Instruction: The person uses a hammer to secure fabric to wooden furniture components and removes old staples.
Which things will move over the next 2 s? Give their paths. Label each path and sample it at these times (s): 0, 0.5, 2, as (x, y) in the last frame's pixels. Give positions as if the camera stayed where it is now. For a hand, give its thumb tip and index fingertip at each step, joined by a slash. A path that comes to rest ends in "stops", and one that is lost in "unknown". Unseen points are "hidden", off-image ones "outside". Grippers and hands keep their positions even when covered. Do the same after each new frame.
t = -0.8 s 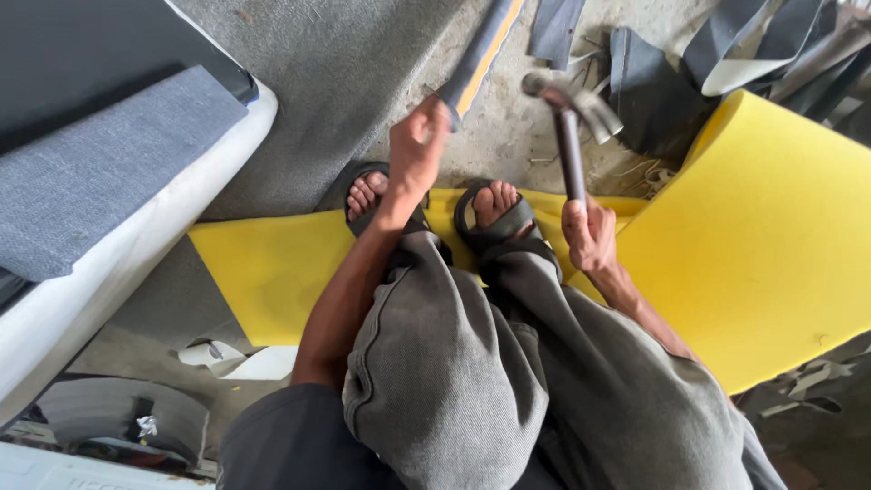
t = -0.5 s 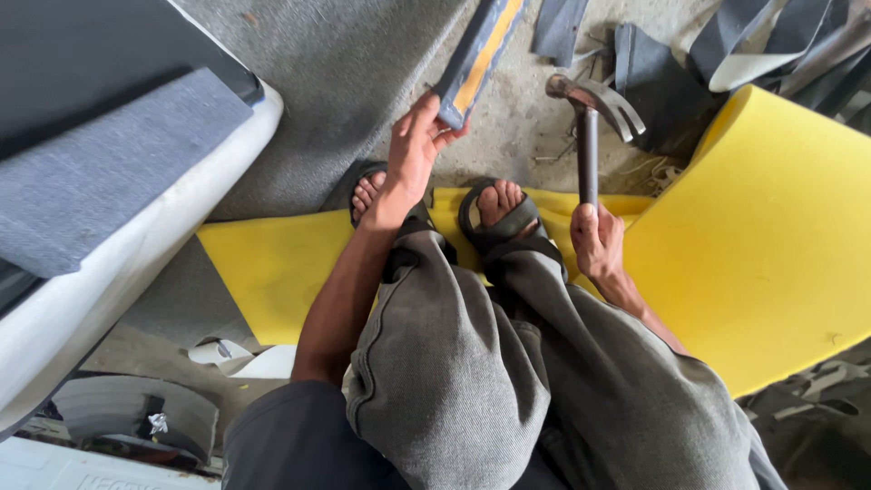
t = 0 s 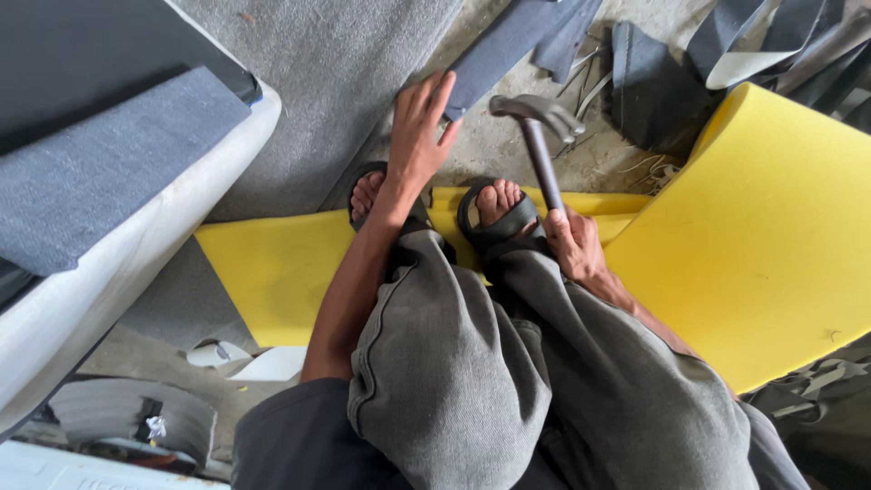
claw hammer with dark handle: (538, 150) (514, 153) (545, 127)
right hand: (557, 210)/(555, 237) (546, 201)/(555, 212) (470, 102)/(486, 126)

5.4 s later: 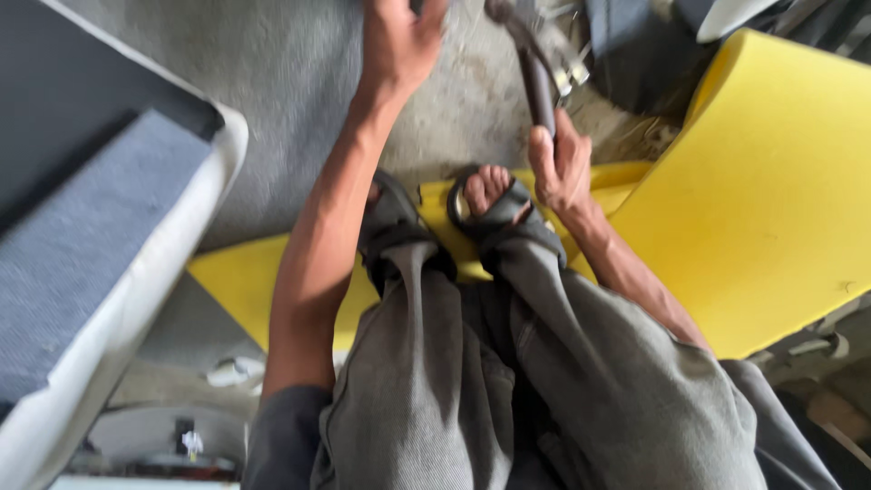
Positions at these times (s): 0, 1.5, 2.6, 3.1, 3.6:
claw hammer with dark handle: (538, 82) (503, 51) (643, 68) outside outside
wooden slat wrapped in blue-gray fabric: hidden (444, 34) hidden hidden outside
right hand: (538, 130)/(547, 146) (478, 104)/(480, 89) (619, 94)/(619, 92) outside outside

